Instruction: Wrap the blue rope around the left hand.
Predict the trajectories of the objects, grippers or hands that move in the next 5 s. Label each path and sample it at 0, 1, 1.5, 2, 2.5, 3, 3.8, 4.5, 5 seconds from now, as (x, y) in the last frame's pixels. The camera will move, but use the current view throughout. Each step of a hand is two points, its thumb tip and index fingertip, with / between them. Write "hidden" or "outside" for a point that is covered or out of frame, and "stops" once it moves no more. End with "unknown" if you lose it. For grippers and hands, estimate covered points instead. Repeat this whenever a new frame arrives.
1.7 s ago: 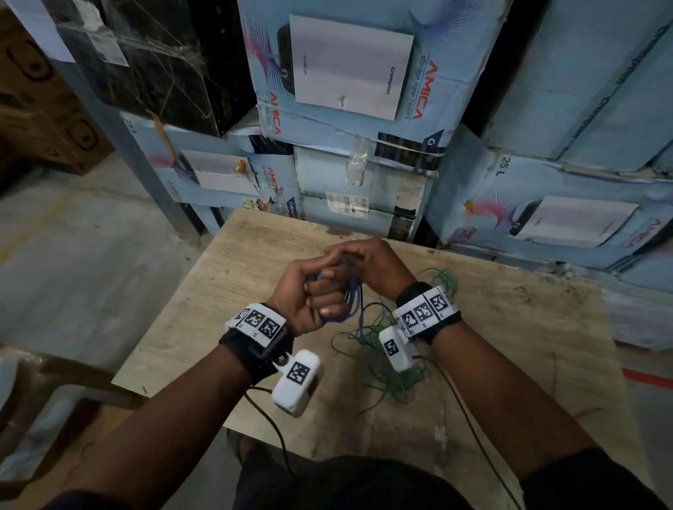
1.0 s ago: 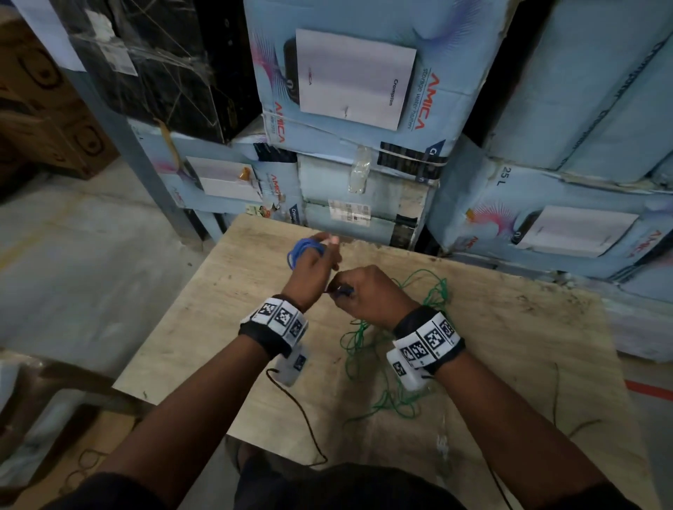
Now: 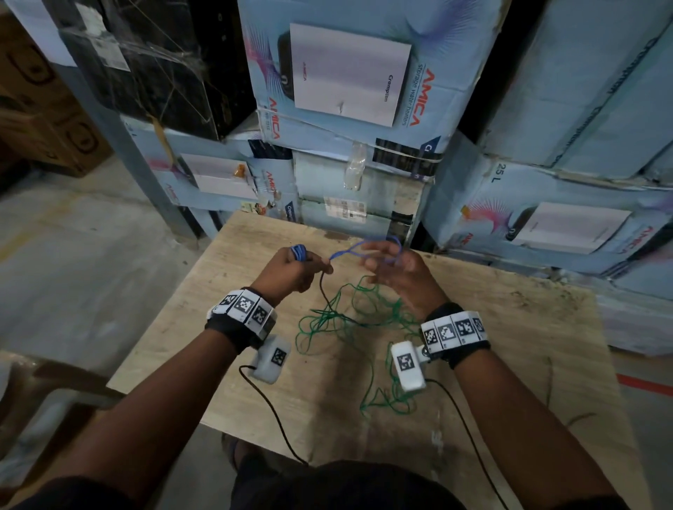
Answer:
blue rope: (302, 253) (292, 233) (290, 251) (279, 252) (291, 259) (251, 248) (293, 275) (283, 263) (325, 294)
left hand: (325, 260)/(327, 272) (306, 229)/(315, 235) (315, 249)/(323, 257) (299, 249)/(310, 259) (318, 264)/(320, 276) (284, 241)/(276, 252) (323, 278)/(319, 291) (312, 261)/(308, 275) (326, 257)/(325, 270)
right hand: (366, 266)/(363, 251) (341, 270)/(342, 262) (339, 255)/(338, 253) (337, 264)/(337, 255) (356, 235)/(356, 234) (366, 304)/(370, 307) (348, 263)/(343, 256) (374, 273)/(360, 268) (325, 261)/(319, 262)

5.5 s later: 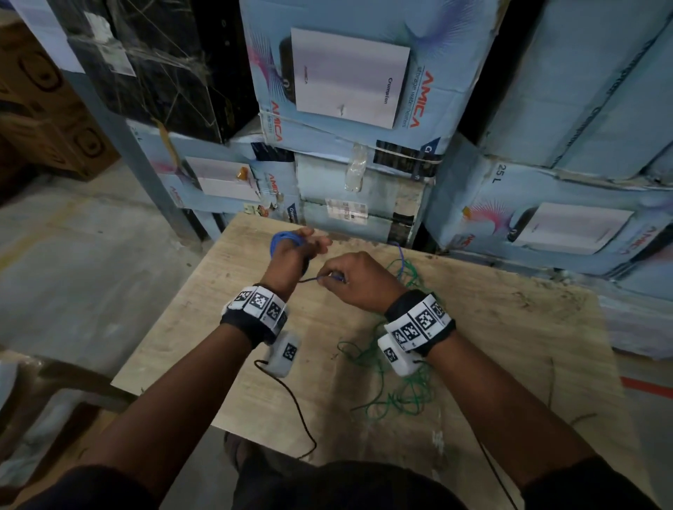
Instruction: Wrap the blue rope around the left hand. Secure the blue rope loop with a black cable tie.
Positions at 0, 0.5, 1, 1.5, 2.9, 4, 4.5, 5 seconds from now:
blue rope: (286, 245) (325, 278) (306, 242) (341, 282) (341, 258) (388, 272) (426, 307) (446, 328)
black cable tie: (552, 383) (552, 383) (552, 383) (552, 383) (552, 383) (552, 383) (552, 383) (558, 399)
left hand: (311, 244)/(315, 235) (347, 247)/(339, 271) (303, 207)/(318, 217) (371, 289)/(342, 317) (336, 219)/(319, 266) (373, 249)/(369, 268) (424, 279)/(425, 302) (440, 295)/(439, 309)
right hand: (322, 279)/(321, 280) (344, 245)/(337, 246) (341, 290)/(336, 295) (375, 277)/(373, 275) (347, 262)/(351, 265) (386, 280)/(393, 272) (485, 336)/(484, 346) (569, 451)/(567, 453)

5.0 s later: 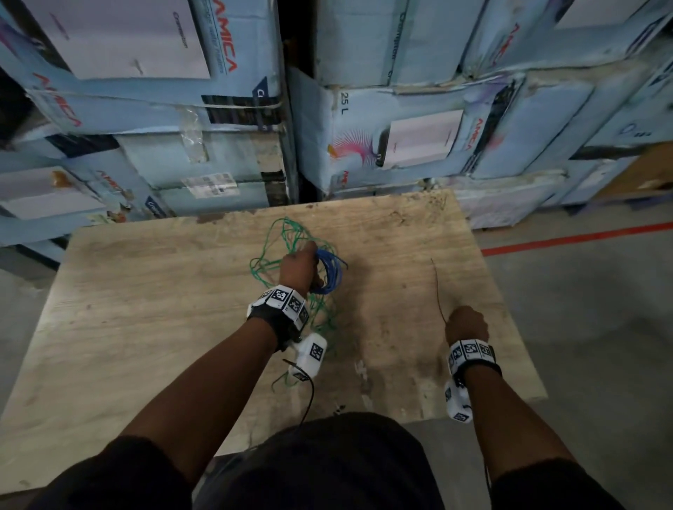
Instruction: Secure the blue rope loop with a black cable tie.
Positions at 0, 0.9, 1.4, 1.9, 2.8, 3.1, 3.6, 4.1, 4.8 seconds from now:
blue rope: (328, 271) (287, 259) (227, 255) (242, 254) (240, 254) (246, 253) (251, 250) (246, 249) (245, 250)
black cable tie: (437, 291) (281, 240) (224, 270) (210, 235) (178, 213) (185, 209) (196, 209) (195, 215) (202, 220)
left hand: (313, 242)/(316, 257) (271, 243)/(281, 255) (195, 234)/(218, 260) (206, 229)/(233, 262) (222, 230)/(233, 223) (226, 227)/(237, 217) (231, 220)/(236, 210) stops
right hand: (457, 327)/(456, 329) (318, 252)/(322, 263) (272, 268)/(279, 271) (252, 254)/(253, 260) (239, 249)/(241, 247) (248, 230)/(242, 225) (239, 211)/(253, 189) (237, 215)/(245, 200) (243, 218)/(245, 205)

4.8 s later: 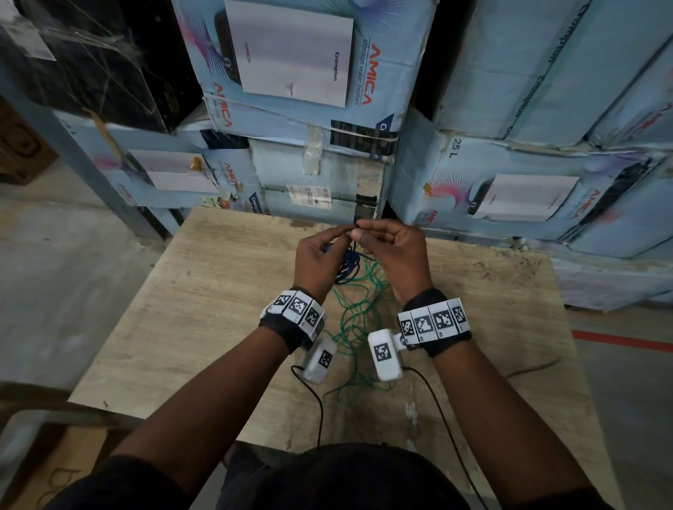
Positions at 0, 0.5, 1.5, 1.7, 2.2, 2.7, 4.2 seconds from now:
blue rope: (347, 264) (346, 264) (349, 263) (351, 263) (353, 263) (353, 264) (351, 281)
black cable tie: (354, 233) (356, 240) (361, 241) (364, 241) (365, 242) (365, 243) (364, 249)
left hand: (345, 235)/(351, 223) (348, 238)/(355, 230) (350, 238)/(357, 233) (352, 238)/(360, 232) (353, 238)/(363, 232) (353, 239)/(362, 233) (361, 247)/(364, 255)
right hand: (356, 235)/(360, 224) (358, 238)/(361, 232) (362, 236)/(365, 231) (364, 236)/(367, 232) (367, 235)/(370, 231) (366, 235)/(368, 231) (367, 250)/(377, 252)

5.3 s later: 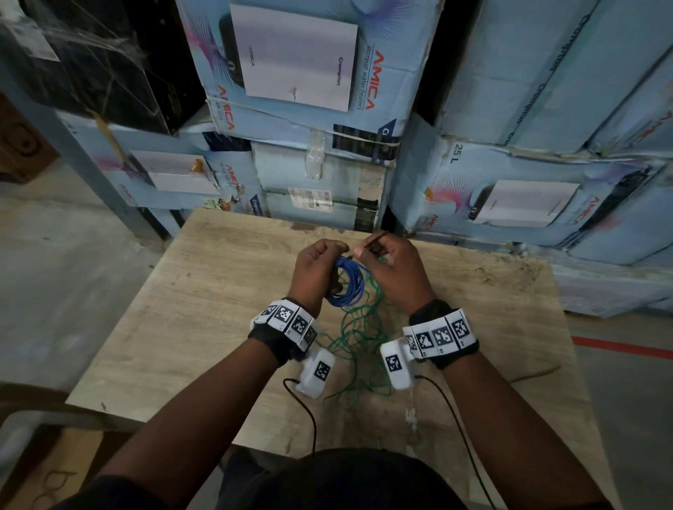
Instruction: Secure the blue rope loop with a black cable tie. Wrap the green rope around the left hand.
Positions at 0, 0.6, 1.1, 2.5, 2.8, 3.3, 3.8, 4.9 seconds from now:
blue rope: (346, 283) (342, 276) (357, 260) (504, 279) (502, 285) stops
black cable tie: (364, 247) (355, 250) (364, 238) (535, 284) stops
green rope: (360, 331) (360, 331) (360, 331) (360, 331) (360, 331) (339, 292) (342, 299) (309, 298)
left hand: (338, 250)/(345, 256) (338, 236)/(332, 251) (343, 226)/(353, 244) (439, 273)/(439, 261) (382, 304)/(377, 296) (300, 322)/(292, 320) (296, 318)/(291, 327) (286, 338)/(288, 340)
right hand: (357, 248)/(361, 252) (360, 244)/(366, 251) (372, 257)/(365, 267) (484, 287)/(505, 281) (378, 303)/(389, 306) (352, 286)/(348, 288) (374, 323)/(387, 317) (333, 313)/(336, 314)

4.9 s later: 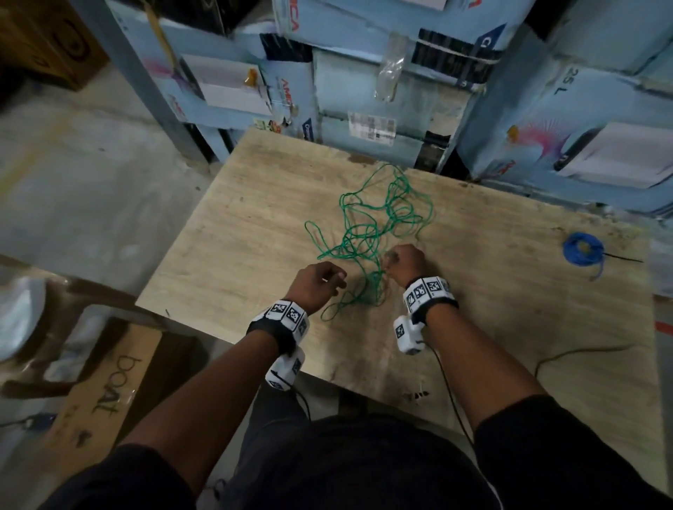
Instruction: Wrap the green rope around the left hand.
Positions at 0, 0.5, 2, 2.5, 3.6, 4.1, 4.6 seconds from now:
green rope: (365, 237) (370, 234) (373, 222) (378, 234) (387, 223) (363, 221) (363, 221)
left hand: (341, 274)/(343, 277) (372, 202)/(372, 223) (300, 199)/(311, 198) (372, 180)/(368, 225) (379, 199)/(373, 219) (280, 170)/(283, 163) (384, 200)/(378, 239)
right hand: (389, 256)/(391, 257) (377, 219)/(372, 206) (363, 242)/(365, 248) (383, 194)/(382, 191) (378, 209)/(373, 203) (362, 238)/(359, 242) (395, 186)/(388, 195)

